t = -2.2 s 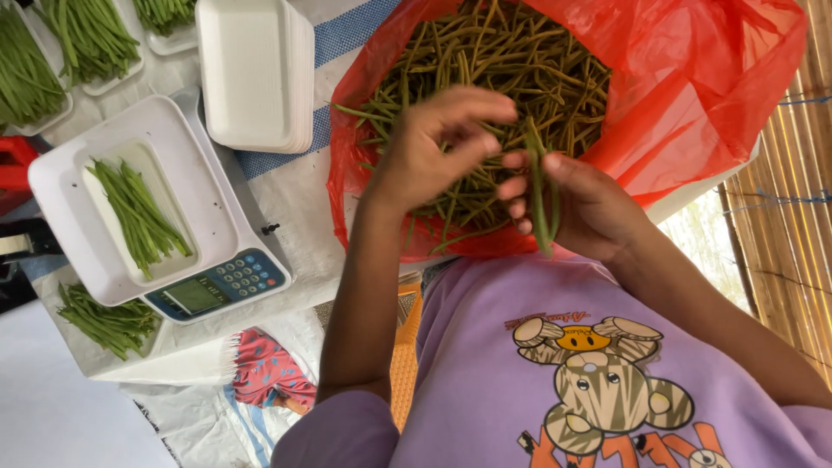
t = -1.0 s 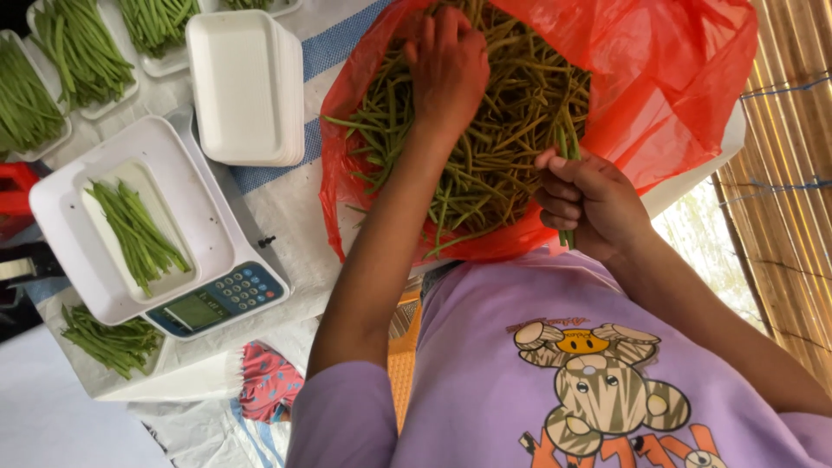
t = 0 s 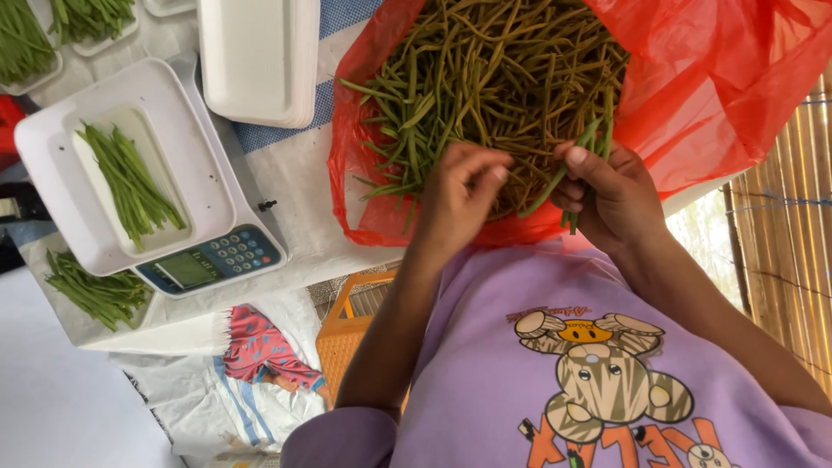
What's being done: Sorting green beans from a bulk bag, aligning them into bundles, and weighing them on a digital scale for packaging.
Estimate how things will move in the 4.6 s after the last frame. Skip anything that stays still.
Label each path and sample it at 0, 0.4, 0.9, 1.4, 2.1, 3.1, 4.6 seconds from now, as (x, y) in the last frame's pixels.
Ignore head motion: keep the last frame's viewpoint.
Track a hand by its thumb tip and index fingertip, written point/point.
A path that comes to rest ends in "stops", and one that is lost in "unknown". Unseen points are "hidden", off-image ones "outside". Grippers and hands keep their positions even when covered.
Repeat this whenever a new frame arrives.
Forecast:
bundle of green beans: (585, 169) (595, 181) (603, 182) (610, 184) (554, 197) (592, 182) (629, 160)
single green bean: (560, 173) (557, 190) (559, 182) hidden hidden hidden hidden
left hand: (498, 167)/(503, 158) (490, 139)/(459, 113) (423, 117)/(407, 91) (465, 135)/(465, 127) (516, 168)/(532, 146) (499, 97)/(473, 61) (506, 98)/(501, 98)
right hand: (571, 153)/(559, 149) (588, 144)/(570, 154) (609, 138)/(592, 159) (620, 139)/(603, 164) (568, 153)/(528, 161) (587, 142)/(574, 143) (628, 121)/(622, 139)

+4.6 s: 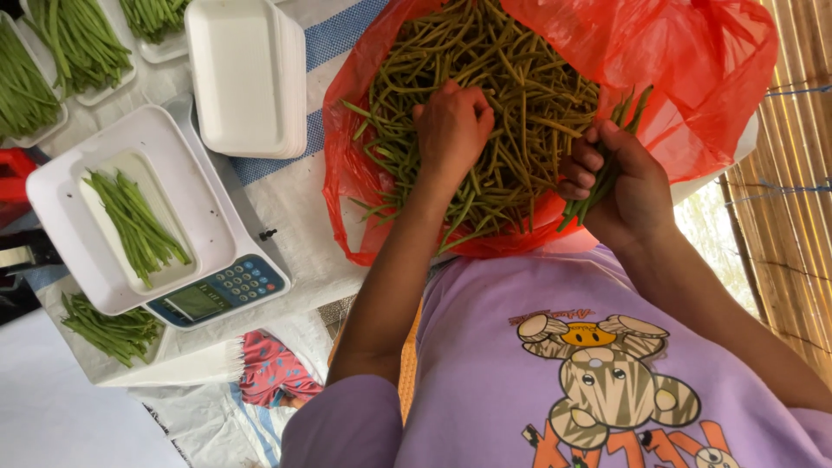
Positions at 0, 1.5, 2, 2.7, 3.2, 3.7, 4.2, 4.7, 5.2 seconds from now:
bundle of green beans: (607, 162) (566, 172) (561, 189) (579, 186) (575, 200) (578, 212) (601, 225) (598, 208) (562, 202)
single green bean: hidden (487, 119) (527, 162) hidden hidden hidden hidden hidden hidden
left hand: (488, 110)/(482, 110) (459, 145)/(446, 136) (526, 211)/(513, 201) (461, 185)/(446, 178) (462, 170)/(454, 169) (493, 176)/(487, 172) (461, 84)/(459, 55) (439, 106)/(446, 95) (462, 170)/(463, 169)
right hand: (602, 125)/(598, 142) (553, 150)/(543, 145) (540, 178)/(537, 164) (580, 153)/(558, 164) (567, 165)/(547, 168) (565, 205)/(543, 186) (591, 217)/(561, 194) (590, 202)/(564, 176) (555, 197)/(535, 167)

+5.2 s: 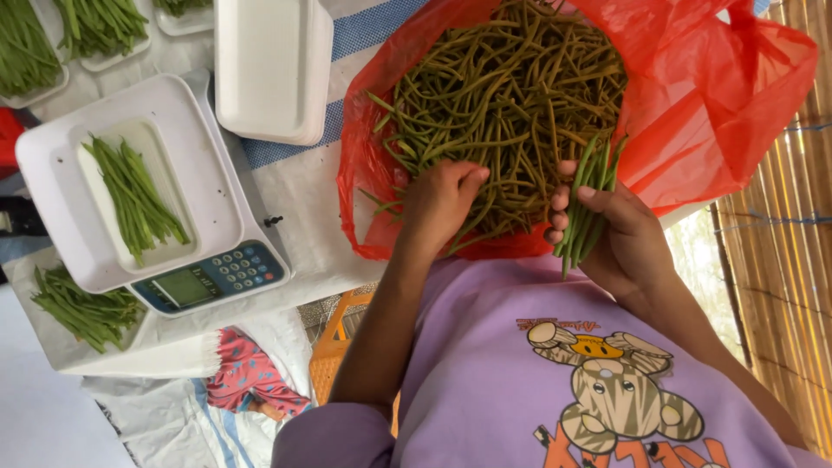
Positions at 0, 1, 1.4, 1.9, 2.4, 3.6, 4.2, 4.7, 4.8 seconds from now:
bundle of green beans: (586, 203) (566, 193) (574, 178) (572, 193) (571, 198) (607, 203) (603, 206) (599, 208) (594, 209)
single green bean: hidden (513, 124) (543, 170) (559, 215) (559, 218) hidden hidden hidden hidden
single green bean: hidden hidden hidden hidden hidden hidden hidden (491, 95) (495, 113)
left hand: (482, 168)/(481, 169) (489, 157)/(472, 156) (505, 217)/(503, 223) (483, 172)/(483, 165) (506, 157)/(472, 118) (509, 142)/(503, 131) (473, 137)/(468, 152) (484, 135)/(478, 148) (487, 150)/(484, 158)
right hand: (580, 197)/(561, 167) (567, 175)/(551, 155) (556, 169)/(545, 153) (568, 171)/(550, 170) (570, 169)/(551, 169) (620, 166)/(598, 186) (605, 173)/(594, 181) (601, 182)/(589, 186) (594, 182)/(583, 185)

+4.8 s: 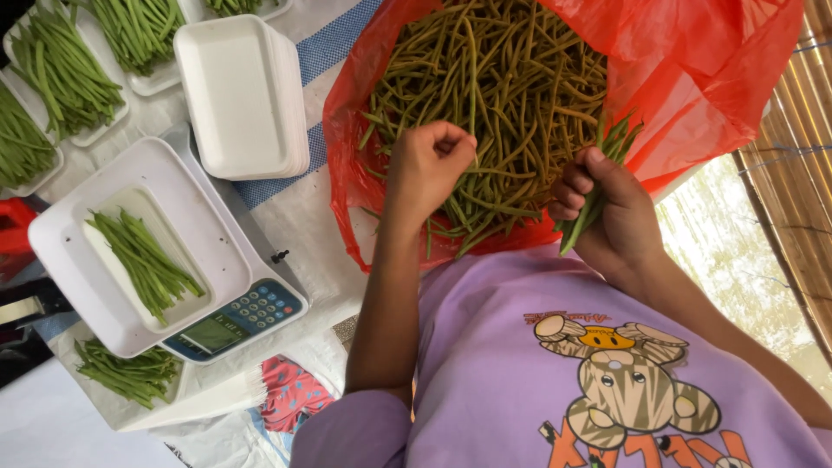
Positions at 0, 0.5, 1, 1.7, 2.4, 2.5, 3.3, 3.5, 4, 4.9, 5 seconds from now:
bundle of green beans: (595, 183) (579, 184) (585, 182) (581, 182) (581, 179) (581, 180) (579, 171) (542, 184) (571, 169) (581, 160) (581, 160)
single green bean: (472, 104) (511, 140) hidden hidden hidden hidden hidden hidden hidden hidden hidden
curved green bean: hidden hidden hidden hidden hidden hidden (509, 176) (509, 176) (553, 132) (574, 121) (573, 121)
left hand: (472, 144)/(471, 152) (474, 172)/(476, 170) (474, 112)/(443, 51) (452, 87)/(460, 85) (461, 153)/(469, 129) (467, 149)/(474, 134) (485, 131)/(491, 115) (492, 134)/(492, 120) (417, 141)/(423, 120) (421, 110)/(431, 82) (448, 99)/(458, 83)
right hand: (590, 155)/(579, 161) (572, 154)/(560, 160) (577, 157)/(575, 170) (574, 155)/(574, 171) (573, 152)/(562, 158) (572, 153)/(560, 159) (571, 144)/(553, 146) (532, 163)/(511, 166) (549, 155)/(537, 157) (565, 139)/(562, 148) (565, 139)/(562, 149)

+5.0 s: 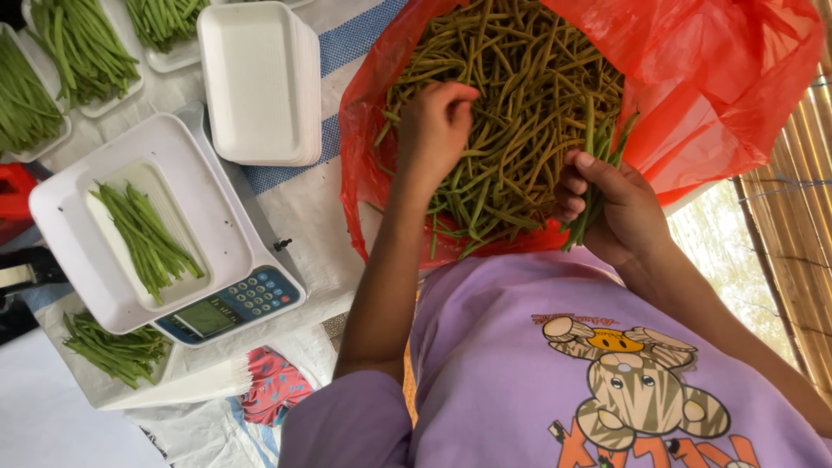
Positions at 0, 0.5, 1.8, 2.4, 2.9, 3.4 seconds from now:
bundle of green beans: (593, 179) (605, 183) (597, 180) (594, 178) (615, 180) (611, 176)
curved green bean: (589, 140) (603, 144) (594, 140) (588, 136) (613, 140) (607, 136)
few green beans: hidden hidden (500, 67) (521, 134) hidden hidden
left hand: (465, 107)/(476, 92) (504, 45)/(504, 42) (481, 87)/(493, 82) (495, 172)/(501, 159) (508, 106)/(487, 126) (424, 57)/(432, 44)
right hand: (579, 157)/(575, 167) (589, 160)/(587, 167) (581, 157)/(579, 166) (572, 165)/(562, 155) (594, 164)/(591, 161) (590, 162)/(587, 160)

